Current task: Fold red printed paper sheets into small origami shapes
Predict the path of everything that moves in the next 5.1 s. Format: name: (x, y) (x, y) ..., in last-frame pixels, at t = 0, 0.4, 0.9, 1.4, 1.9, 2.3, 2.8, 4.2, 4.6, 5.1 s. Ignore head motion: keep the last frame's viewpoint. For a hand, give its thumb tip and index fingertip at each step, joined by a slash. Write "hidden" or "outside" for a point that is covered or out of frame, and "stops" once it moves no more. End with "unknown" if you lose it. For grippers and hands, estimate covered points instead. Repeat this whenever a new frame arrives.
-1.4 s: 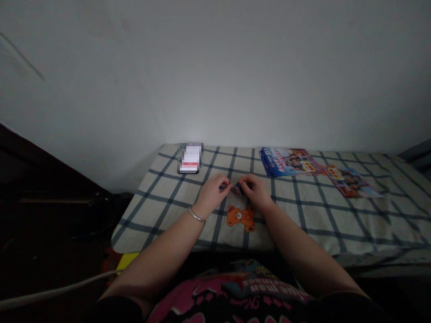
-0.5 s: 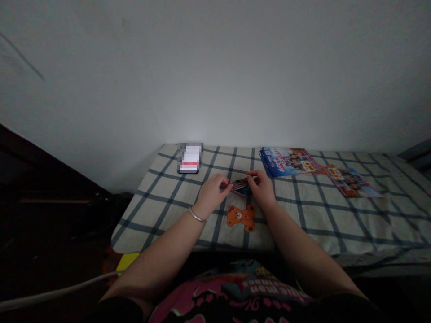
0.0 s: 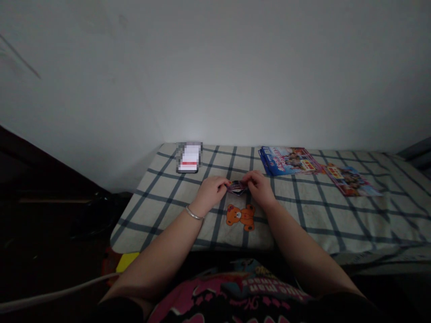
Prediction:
right hand: (250, 183)/(243, 183) (242, 189)/(239, 188) (237, 187)/(236, 189) (239, 182)/(239, 185) (242, 189)/(238, 184) (240, 194)/(239, 178) (239, 187)/(240, 185) (237, 185)/(238, 182) (240, 185)/(243, 183) (247, 182)/(248, 183)

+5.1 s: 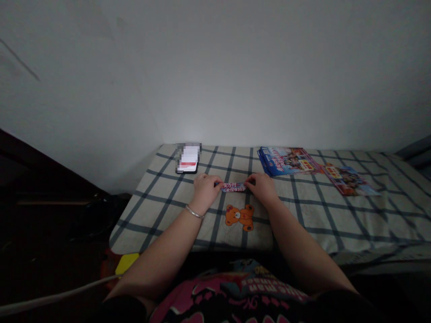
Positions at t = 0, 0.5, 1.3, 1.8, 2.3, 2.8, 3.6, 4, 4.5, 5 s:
small colorful origami boat: (234, 187) (232, 187) (232, 178) (232, 180) (232, 181) stops
left hand: (222, 185)/(222, 185) (217, 181)/(215, 179) (217, 176)/(218, 176) (222, 181)/(224, 179) (224, 184)/(227, 182) (225, 185)/(229, 181) (227, 190)/(230, 187) (230, 192)/(233, 191) (231, 196)/(233, 192) (232, 193)/(233, 192)
right hand: (246, 183)/(247, 183) (250, 181)/(246, 181) (248, 180)/(244, 179) (243, 183)/(241, 183) (241, 182)/(238, 180) (237, 182)/(236, 182) (242, 179)/(238, 183) (238, 185)/(239, 186) stops

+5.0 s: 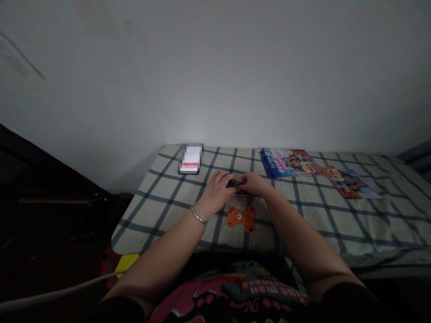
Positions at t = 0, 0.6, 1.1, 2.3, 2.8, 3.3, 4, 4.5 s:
small colorful origami boat: (235, 185) (235, 185) (236, 185) (235, 174) (230, 148) (224, 145) stops
left hand: (233, 194)/(234, 193) (233, 194)/(234, 193) (234, 197)/(235, 188) (220, 182)/(225, 176) (220, 185)/(224, 182) stops
right hand: (239, 189)/(242, 189) (237, 188)/(239, 187) (242, 185)/(240, 180) (250, 176)/(247, 175) (241, 151)/(240, 150) (237, 146)/(233, 146) (260, 154)/(258, 152) (274, 176)/(278, 167)

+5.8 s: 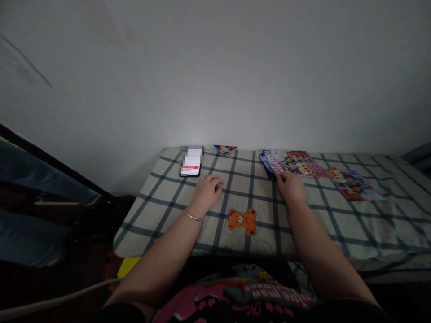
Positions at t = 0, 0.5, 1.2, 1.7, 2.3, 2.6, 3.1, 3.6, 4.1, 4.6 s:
printed flyer with a red back: (290, 163) (259, 170) (240, 177) (237, 181) (239, 181) (238, 183) (237, 190) stops
left hand: (219, 185)/(224, 184) (224, 190)/(228, 178) (230, 198)/(236, 190) (232, 202)/(236, 201) (228, 193)/(227, 191) (226, 189)/(226, 190) (226, 189)/(224, 172) (223, 188)/(226, 178) stops
right hand: (277, 175)/(277, 177) (253, 189)/(250, 189) (251, 198)/(250, 200) (250, 200)/(246, 199) (252, 194)/(250, 195) (254, 190)/(252, 190) (253, 188)/(255, 189) (250, 184)/(249, 184) stops

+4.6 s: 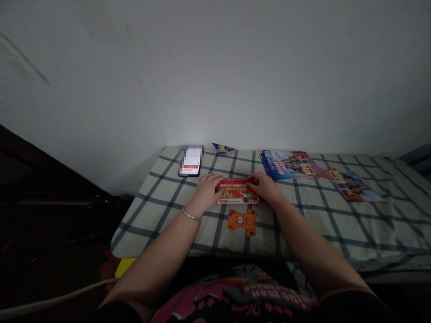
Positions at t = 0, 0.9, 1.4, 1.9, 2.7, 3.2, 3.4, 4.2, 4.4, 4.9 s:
left hand: (222, 189)/(225, 179) (223, 156)/(222, 156) (225, 156)/(225, 150) (223, 176)/(220, 170) (223, 189)/(225, 181) (222, 187)/(225, 179) (223, 188)/(225, 182) (221, 183)/(225, 182) (222, 183)/(224, 182) (221, 185)/(223, 176)

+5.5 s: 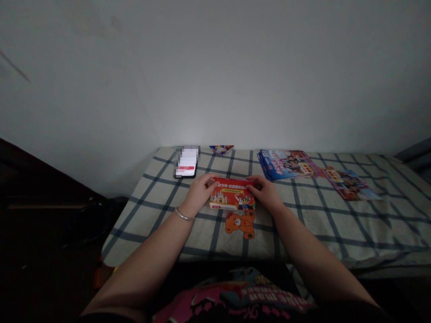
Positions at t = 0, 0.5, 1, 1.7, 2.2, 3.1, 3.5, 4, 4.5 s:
printed flyer with a red back: (232, 194) (234, 194) (234, 194) (234, 193) (234, 185) stops
left hand: (217, 183)/(219, 178) (217, 182)/(220, 180) (217, 183)/(220, 180) (217, 183)/(219, 181) (218, 176)/(220, 176) (217, 174)/(218, 174) (217, 175)/(221, 175) (221, 179)/(220, 182) (228, 186)/(222, 181)
right hand: (247, 186)/(246, 181) (248, 185)/(247, 182) (248, 184)/(247, 182) (247, 184)/(247, 182) (247, 177)/(245, 175) (247, 174)/(246, 174) (246, 174)/(242, 173) (241, 179)/(243, 177) (233, 188)/(241, 179)

